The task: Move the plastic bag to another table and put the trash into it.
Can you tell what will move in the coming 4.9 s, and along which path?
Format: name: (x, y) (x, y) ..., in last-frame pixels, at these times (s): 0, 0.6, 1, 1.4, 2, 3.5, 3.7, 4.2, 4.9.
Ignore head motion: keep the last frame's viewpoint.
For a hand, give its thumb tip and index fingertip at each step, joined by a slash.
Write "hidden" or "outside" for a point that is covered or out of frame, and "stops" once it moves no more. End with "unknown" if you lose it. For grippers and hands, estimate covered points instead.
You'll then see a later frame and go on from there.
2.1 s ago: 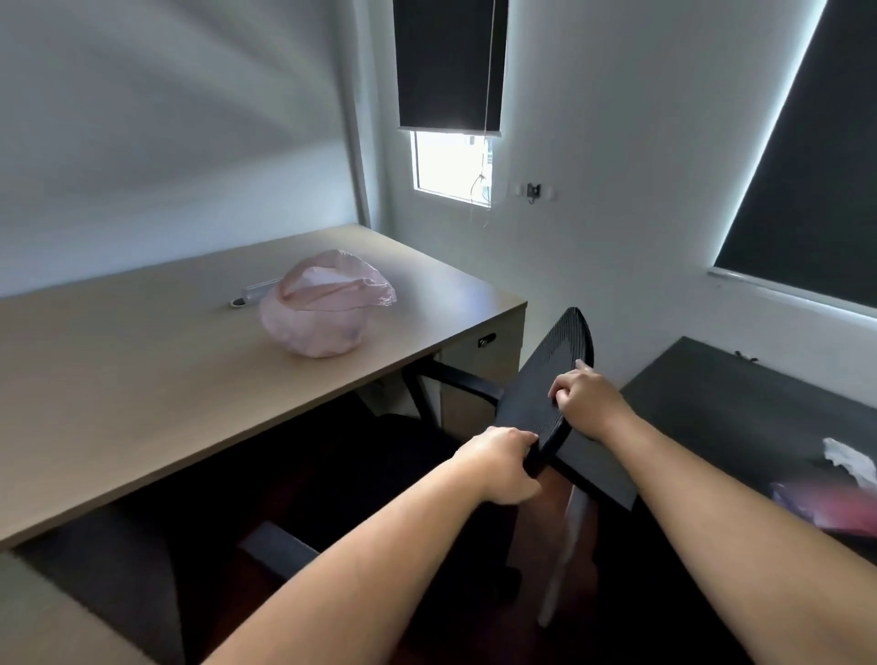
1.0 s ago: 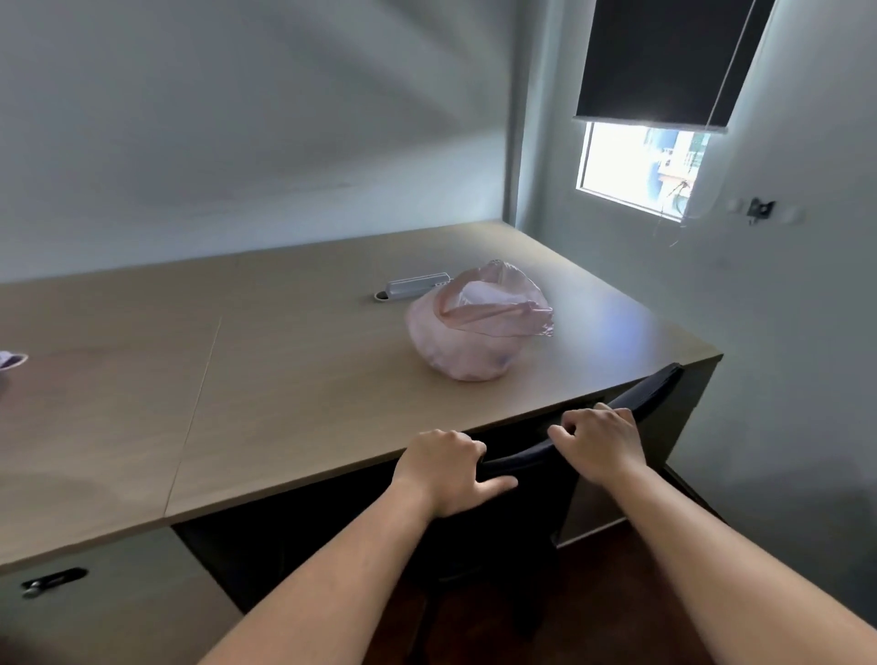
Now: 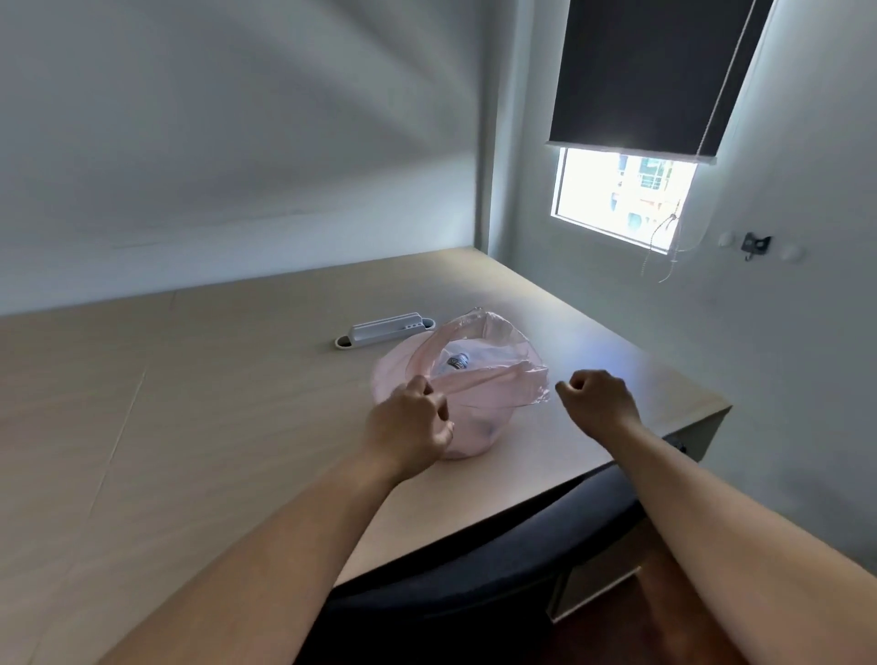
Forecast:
pink plastic bag: (463, 384) (470, 384) (470, 362) (523, 326) outside outside outside stops
left hand: (455, 420)/(444, 412) (454, 360)/(445, 349) (413, 326)/(414, 292) (463, 327)/(450, 254) (830, 327)/(852, 221) outside outside outside unknown
right hand: (566, 383)/(582, 408) (512, 350)/(527, 359) (532, 347)/(517, 344) (621, 311)/(603, 289) outside outside outside outside unknown

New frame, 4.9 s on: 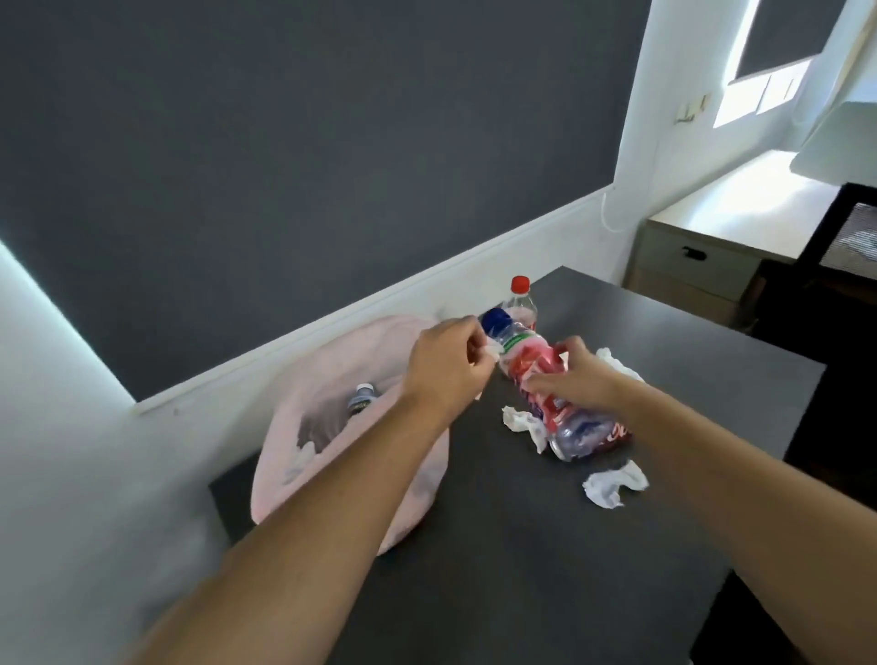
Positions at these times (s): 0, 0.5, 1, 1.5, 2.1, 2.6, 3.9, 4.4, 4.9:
pink plastic bag: (343, 418) (354, 458) (336, 462) (340, 460) (344, 442) stops
blue-capped bottle with pink label: (548, 384) (416, 368) (327, 443) (297, 483) stops
red Coca-Cola can: (617, 433) (617, 433) (617, 433) (617, 433) (617, 433) (617, 433) (617, 433) (617, 433) (599, 426)
bunch of crumpled white tissues: (526, 424) (526, 424) (526, 424) (526, 424) (526, 424) (573, 398) (325, 466) stops
crumpled white tissue: (614, 484) (614, 484) (614, 484) (614, 484) (614, 484) (599, 494) (359, 450) hidden hidden
left hand: (484, 350)/(483, 350) (313, 431)/(315, 414) (288, 444)/(284, 389) (274, 467)/(247, 406) (479, 394)/(473, 366) (532, 426)/(573, 402) (312, 426)/(321, 407) (574, 413)/(566, 373) (590, 447)/(577, 405)
right hand: (524, 386)/(546, 364) (388, 377)/(406, 357) (315, 475)/(328, 439) (326, 509)/(322, 496) (581, 374)/(559, 380) (601, 500)/(594, 471) (375, 386)/(361, 376) (645, 373)/(636, 351) (648, 442)/(644, 418)

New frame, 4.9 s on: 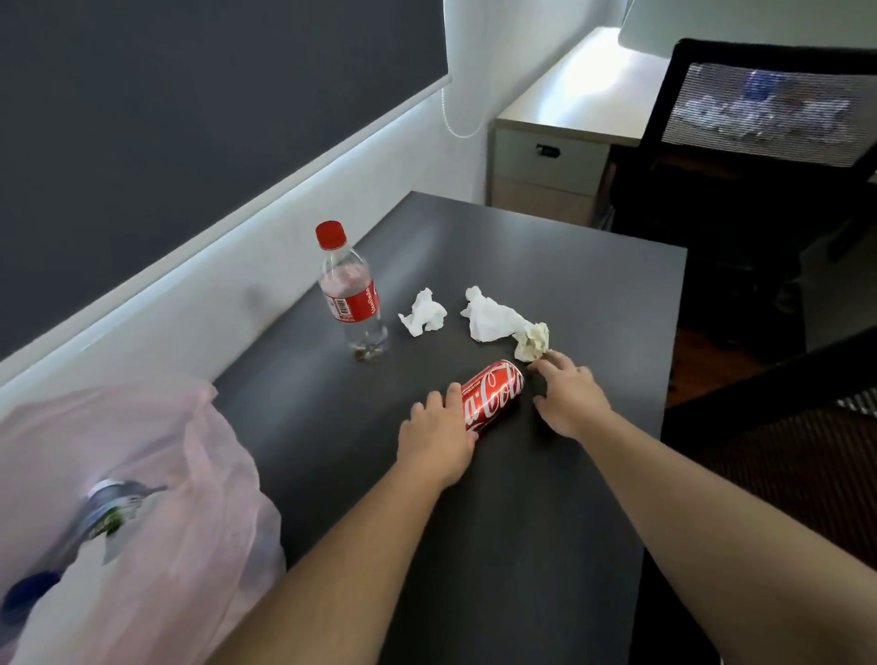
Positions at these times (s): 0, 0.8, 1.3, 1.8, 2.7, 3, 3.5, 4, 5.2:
pink plastic bag: (130, 528) (130, 528) (130, 528) (130, 528) (254, 389) (376, 302) outside outside (489, 252)
red Coca-Cola can: (482, 396) (434, 444) outside (14, 614) (590, 355) stops
yellowish crumpled paper ball: (532, 341) (517, 420) (180, 363) (444, 345) stops
left hand: (477, 428)/(453, 376) (432, 486)/(397, 424) outside outside outside outside unknown
right hand: (540, 395)/(531, 365) (532, 427)/(519, 420) (147, 398)/(109, 380) (83, 570)/(119, 512) (165, 300)/(133, 244) (745, 45)/outside unknown

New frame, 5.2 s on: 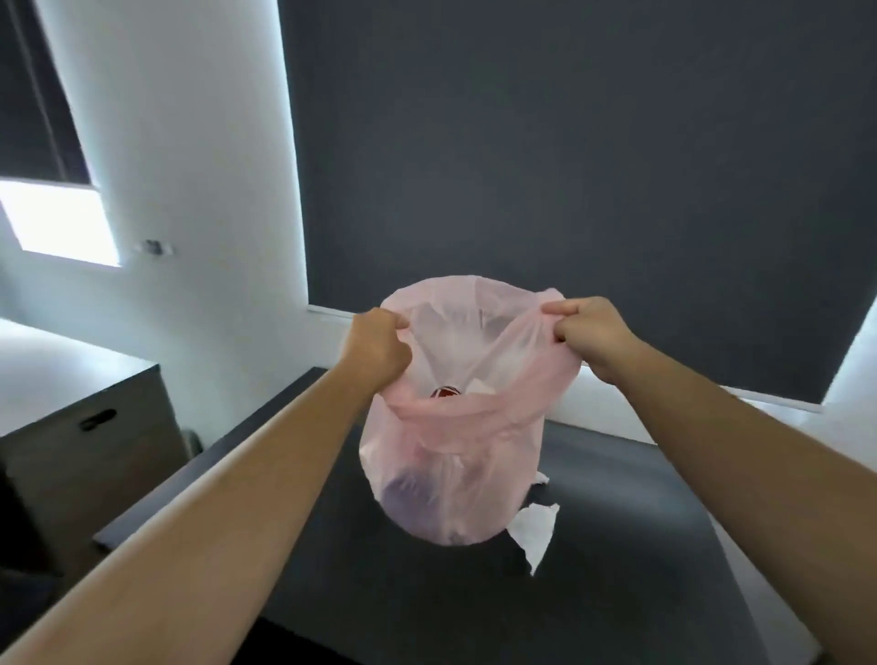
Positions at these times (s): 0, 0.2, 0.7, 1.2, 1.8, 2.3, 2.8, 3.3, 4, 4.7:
pink plastic bag: (459, 411) (402, 437) (387, 460) (403, 452) (403, 452) (403, 452) (403, 452) (393, 459) (379, 470) (362, 478)
clear Coca-Cola bottle with red cap: (483, 404) (483, 404) (483, 404) (483, 404) (483, 404) (483, 404) (483, 404) (478, 409) (376, 404) (454, 423)
small crumpled white tissue: (540, 479) (540, 479) (540, 479) (540, 479) (521, 489) (432, 365) hidden hidden hidden hidden
triangular white tissue: (533, 532) (533, 532) (533, 532) (533, 532) (512, 534) (390, 379) (373, 462) stops
left hand: (389, 343)/(409, 319) (324, 387)/(335, 361) (325, 470)/(315, 433) (521, 458)/(518, 430) (500, 529)/(503, 537) (386, 388)/(390, 390) (353, 448)/(343, 422) (328, 453)/(331, 416) (315, 446)/(304, 397) (295, 458)/(280, 410)
right hand: (565, 337)/(540, 309) (487, 363)/(467, 338) (442, 408)/(414, 395) (533, 415)/(516, 416) (534, 489)/(520, 493) (445, 369)/(436, 372) (459, 355)/(448, 341) (478, 388)/(470, 369) (380, 393)/(370, 375) (423, 438)/(411, 432)

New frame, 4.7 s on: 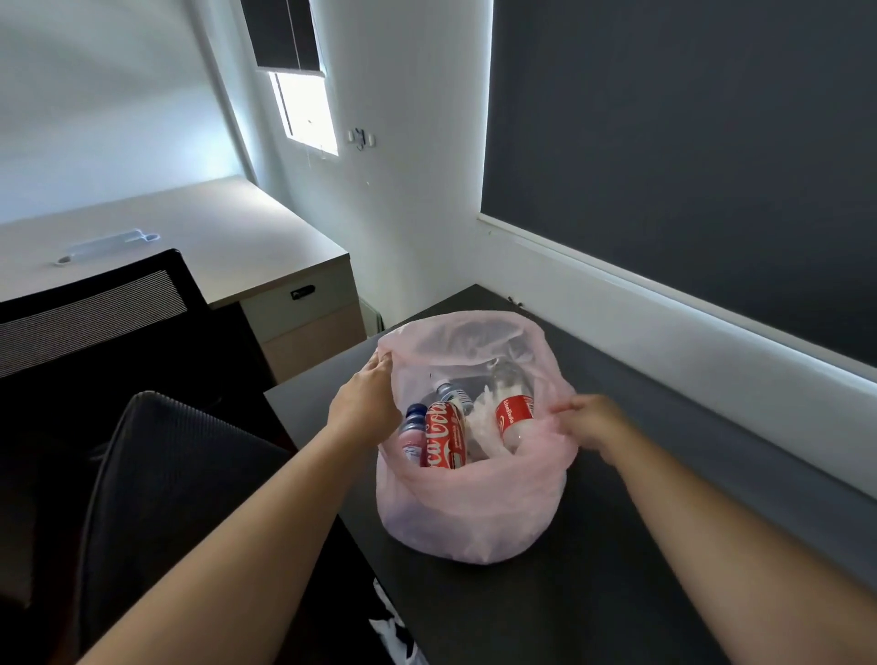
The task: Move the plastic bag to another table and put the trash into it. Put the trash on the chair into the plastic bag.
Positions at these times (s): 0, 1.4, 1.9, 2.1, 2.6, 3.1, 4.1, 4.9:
pink plastic bag: (474, 436) (576, 429) (578, 420) stops
black office chair with ribbed mesh back: (171, 487) (171, 487) (278, 619) (245, 649) outside outside outside outside
wad of white tissues: hidden hidden (413, 619) (413, 619) (413, 619) (413, 619) outside outside
loose bunch of white tissues: hidden hidden hidden hidden hidden hidden outside (280, 637)
left hand: (394, 400)/(392, 341) (517, 410)/(508, 330) (248, 648)/(221, 583) outside/(165, 636) outside outside outside outside
right hand: (557, 421)/(546, 407) (691, 420)/(697, 397) outside outside outside outside outside/(271, 661) (303, 618)/(284, 635)

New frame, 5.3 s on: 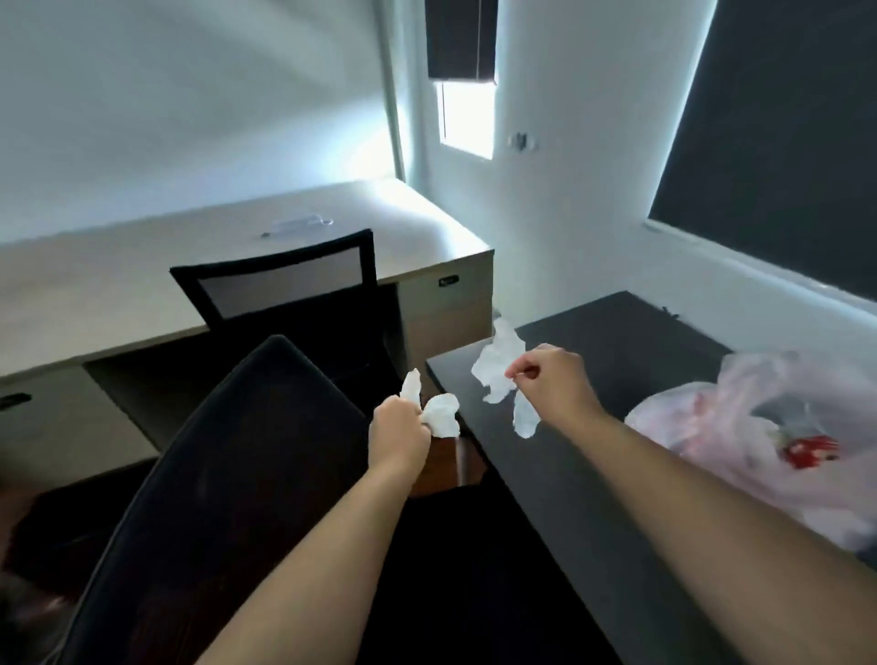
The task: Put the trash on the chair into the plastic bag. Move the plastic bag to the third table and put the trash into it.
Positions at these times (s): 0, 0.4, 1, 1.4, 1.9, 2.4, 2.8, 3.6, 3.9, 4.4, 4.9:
pink plastic bag: (767, 439) (767, 439) (767, 439) (767, 439) (767, 439) (767, 439) (767, 439) (767, 439) (767, 439) (741, 463) (722, 461)
black office chair with ribbed mesh back: (240, 494) (240, 494) (240, 494) (240, 494) (260, 530) (284, 520) (378, 537) (497, 579) (425, 428) stops
wad of white tissues: (430, 407) (739, 339) (784, 433) (781, 442) stops
loose bunch of white tissues: (506, 373) (802, 282) (821, 432) (814, 439) stops
left hand: (412, 422)/(417, 426) (744, 349)/(752, 347) (796, 416)/(808, 412) (563, 371)/(576, 377) (113, 482)/(186, 437) (190, 499)/(235, 438) (321, 545)/(359, 493) (456, 565)/(492, 520) (567, 492)/(596, 469) (798, 447)/(783, 413) (716, 418)/(723, 390)
right hand: (523, 374)/(505, 380) (869, 320)/(832, 317) outside/(861, 392) (638, 424)/(621, 420) (95, 624)/(189, 528) outside/(196, 555) outside/(325, 536) (478, 653)/(486, 571) (642, 528)/(654, 539) outside outside

